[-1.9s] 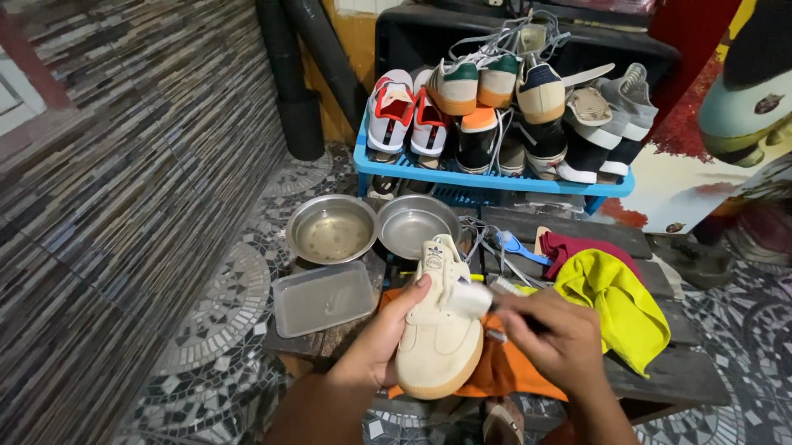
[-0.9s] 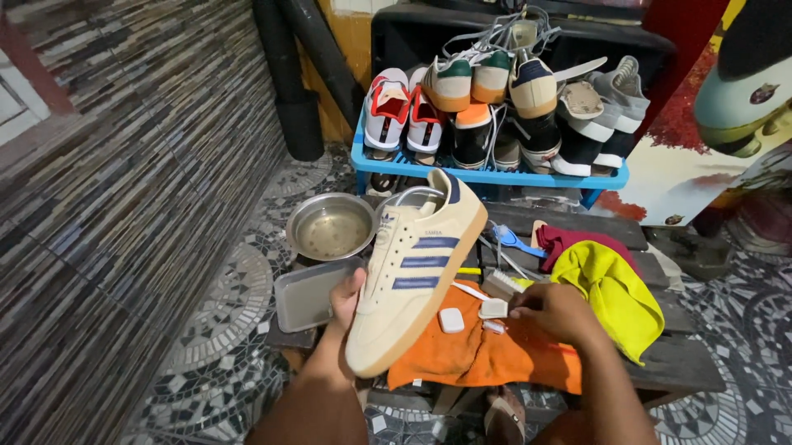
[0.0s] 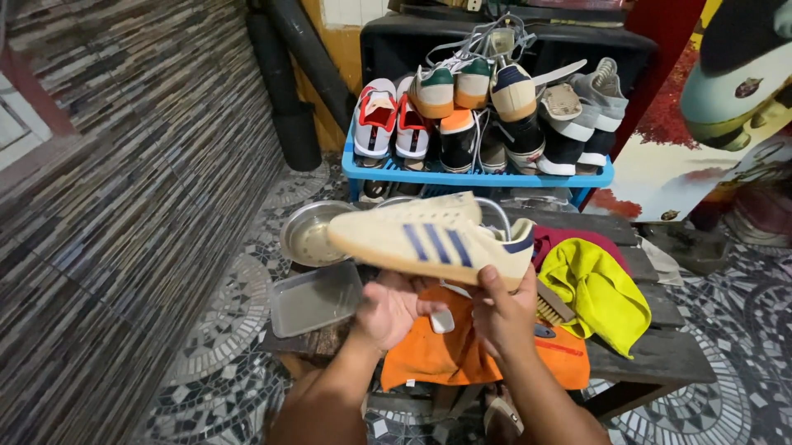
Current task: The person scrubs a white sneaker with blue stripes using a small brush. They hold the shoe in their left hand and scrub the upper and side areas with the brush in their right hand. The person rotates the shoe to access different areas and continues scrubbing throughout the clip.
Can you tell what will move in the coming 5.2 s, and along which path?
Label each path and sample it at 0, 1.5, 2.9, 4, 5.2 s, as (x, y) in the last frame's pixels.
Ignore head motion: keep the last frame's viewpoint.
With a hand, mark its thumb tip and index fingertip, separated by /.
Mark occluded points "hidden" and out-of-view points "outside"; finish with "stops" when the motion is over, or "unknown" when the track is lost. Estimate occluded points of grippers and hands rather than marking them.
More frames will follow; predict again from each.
cream sneaker with navy stripes: (433, 244) (390, 291) (398, 304) (398, 305) (406, 314)
small brush with white head and black handle: (543, 331) hidden (498, 270) (470, 278) (473, 282)
left hand: (362, 285)/(425, 252) (394, 261)/(418, 248) (382, 266)/(399, 237) (381, 269)/(398, 239) (353, 316)/(370, 286)
right hand: (487, 264)/(509, 252) (505, 252)/(453, 267) (512, 285)/(492, 277) (483, 295)/(478, 273) (487, 301)/(482, 277)

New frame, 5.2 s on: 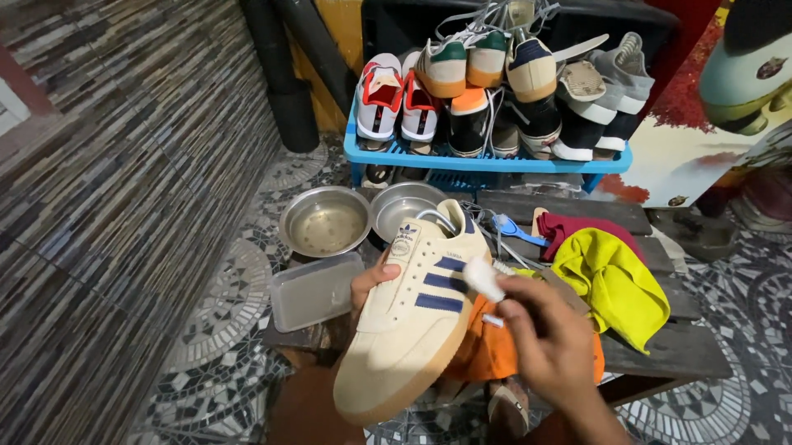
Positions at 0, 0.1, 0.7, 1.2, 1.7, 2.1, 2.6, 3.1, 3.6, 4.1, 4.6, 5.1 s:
small brush with white head and black handle: (489, 284) (475, 302) (495, 276) (515, 294) (498, 294) (486, 296) (479, 297) (478, 295) (488, 284) (481, 277) (495, 272) (478, 287)
left hand: (357, 314)/(374, 282) (358, 316)/(376, 283) (357, 315)/(375, 283) (379, 277)/(398, 242) (391, 274)/(412, 237) (389, 274)/(415, 234) (397, 275)/(417, 235) (400, 279)/(422, 241) (397, 274)/(418, 242) (396, 271)/(415, 247) (395, 270)/(416, 245) (396, 273)/(419, 238)
right hand: (506, 307)/(501, 281) (493, 324)/(484, 300) (512, 295)/(505, 270) (520, 314)/(518, 289) (512, 306)/(506, 274) (498, 310)/(495, 281) (490, 313)/(488, 284) (489, 310)/(488, 283) (498, 304)/(497, 279) (488, 297)/(490, 271) (502, 291)/(506, 268) (486, 305)/(489, 277)

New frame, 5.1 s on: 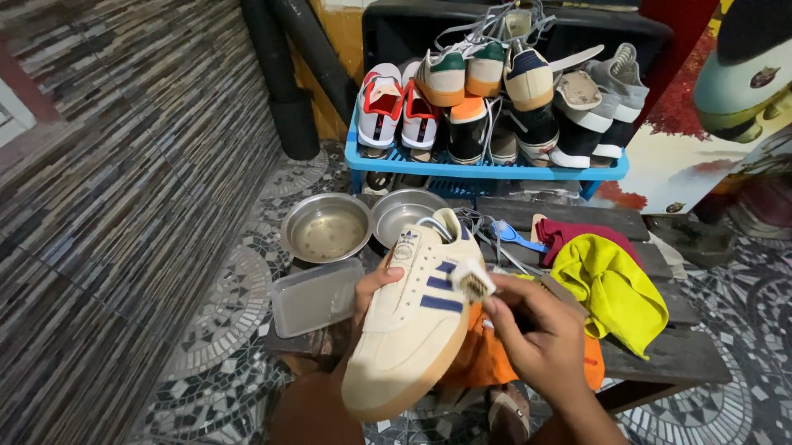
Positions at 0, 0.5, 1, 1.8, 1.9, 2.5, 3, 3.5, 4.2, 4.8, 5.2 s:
cream sneaker with navy stripes: (413, 314) (412, 311) (411, 304) (413, 295) (412, 295) (409, 303) (416, 307) stops
small brush with white head and black handle: (478, 286) (500, 269) (502, 286) (503, 289) (507, 286) (501, 296) (475, 300) (474, 308) (505, 283) (486, 290) (473, 284)
left hand: (397, 274)/(420, 240) (397, 272)/(418, 237) (397, 268)/(413, 232) (401, 281)/(374, 219) (399, 276)/(379, 219) (398, 272)/(406, 223) (406, 274)/(422, 228) (401, 268)/(417, 225) (396, 265)/(401, 221) (397, 268)/(395, 221) (401, 267)/(400, 225)
right hand: (486, 304)/(488, 276) (511, 284)/(509, 261) (504, 296)/(494, 265) (516, 297)/(511, 284) (524, 292)/(520, 273) (514, 303)/(495, 275) (494, 308)/(477, 287) (491, 313)/(475, 292) (519, 301)/(505, 272) (503, 301)/(495, 290) (487, 301)/(485, 285)

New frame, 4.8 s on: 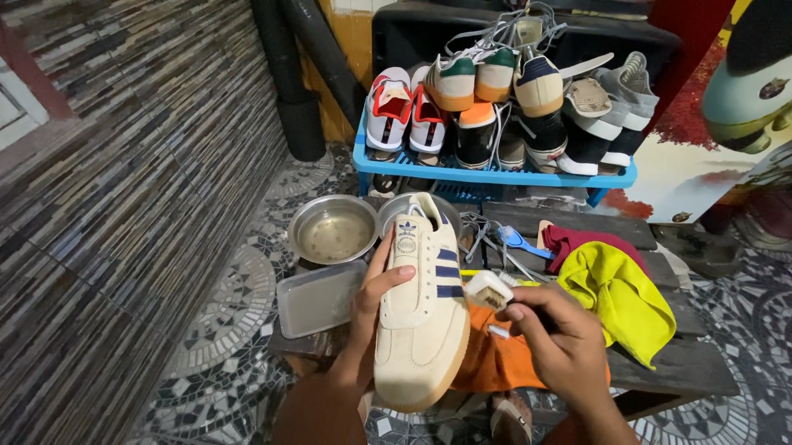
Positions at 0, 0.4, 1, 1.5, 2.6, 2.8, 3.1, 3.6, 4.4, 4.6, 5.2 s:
cream sneaker with navy stripes: (421, 303) (426, 305) (419, 299) (423, 308) (431, 314) (433, 316) (431, 318) (425, 310) (435, 304) (428, 295) (435, 269)
small brush with white head and black handle: (495, 295) (504, 289) (509, 279) (521, 294) hidden hidden (523, 300) (562, 285) (560, 317) stops
left hand: (407, 271)/(404, 224) (411, 271)/(410, 228) (403, 264)/(416, 226) (415, 270)/(418, 232) (423, 270)/(425, 233) (422, 273)/(428, 234) (427, 274)/(441, 231) (417, 269)/(424, 231) (420, 303)/(425, 264) (409, 267)/(403, 220) (401, 306)/(404, 242)
right hand: (513, 307)/(504, 295) (497, 306)/(494, 290) (508, 292)/(506, 281) (491, 313)/(489, 293) (496, 308)/(498, 290) (486, 319)/(486, 300) (486, 320)/(485, 306) (575, 298)/(574, 292) (496, 288)/(511, 313) (488, 335)/(480, 273) (483, 301)/(447, 281)

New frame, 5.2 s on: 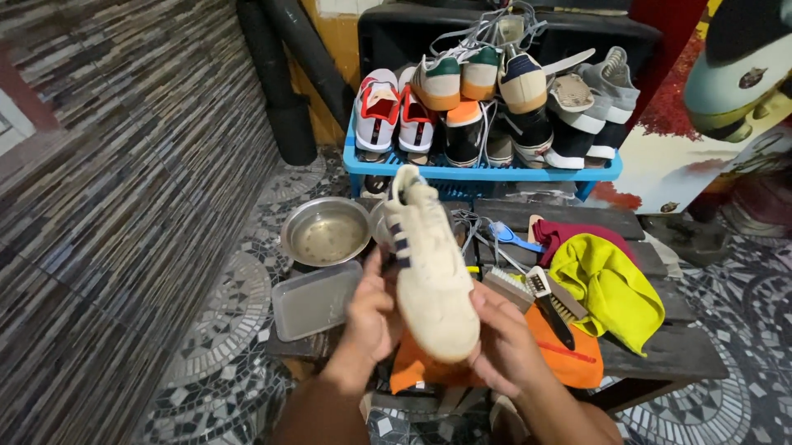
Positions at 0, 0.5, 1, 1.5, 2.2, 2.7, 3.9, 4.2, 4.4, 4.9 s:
cream sneaker with navy stripes: (429, 266) (387, 280) (382, 275) (385, 278) (391, 286) (388, 284) (382, 284) (387, 287) (386, 292) (412, 285)
left hand: (396, 303)/(398, 240) (339, 263)/(403, 247) (332, 256)/(397, 242) (333, 259)/(396, 247) (341, 258)/(414, 253) (341, 256)/(412, 253) (331, 270)/(389, 260) (333, 278)/(389, 269) (319, 287)/(374, 277) (340, 278)/(388, 272)
right hand: (476, 296)/(441, 277) (464, 313)/(440, 297) (418, 351)/(431, 306) (421, 352)/(434, 300) (424, 365)/(430, 294) (433, 394)/(427, 311) (464, 286)/(466, 268) (488, 279)/(477, 263) (479, 270)/(476, 271) (520, 259)/(483, 264)

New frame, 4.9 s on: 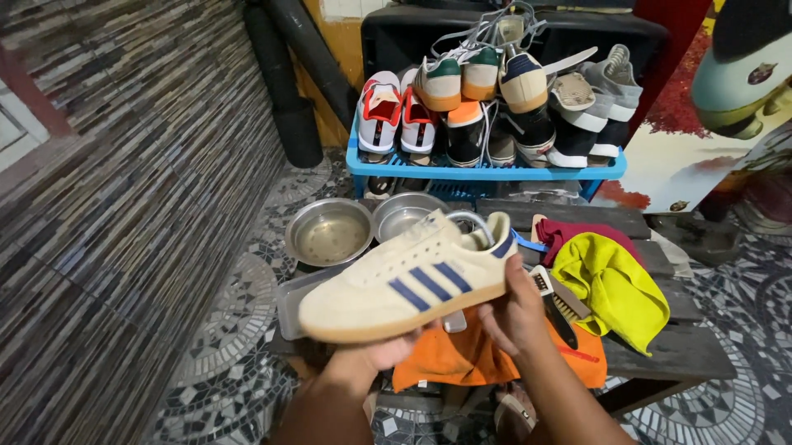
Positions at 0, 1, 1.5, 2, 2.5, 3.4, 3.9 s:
cream sneaker with navy stripes: (411, 282) (444, 255) (437, 249) (434, 246) (435, 249) (425, 301) (429, 291)
left hand: (341, 276)/(388, 269) (327, 258)/(385, 241) (339, 262)/(384, 248) (328, 251)/(379, 244) (355, 249)/(383, 247) (353, 256)/(395, 259) (414, 301)/(421, 248)
right hand: (517, 255)/(481, 260) (570, 253)/(520, 225) (554, 245)/(503, 237) (550, 255)/(509, 233) (514, 261)/(505, 239) (535, 249)/(509, 239) (511, 268)/(496, 243)

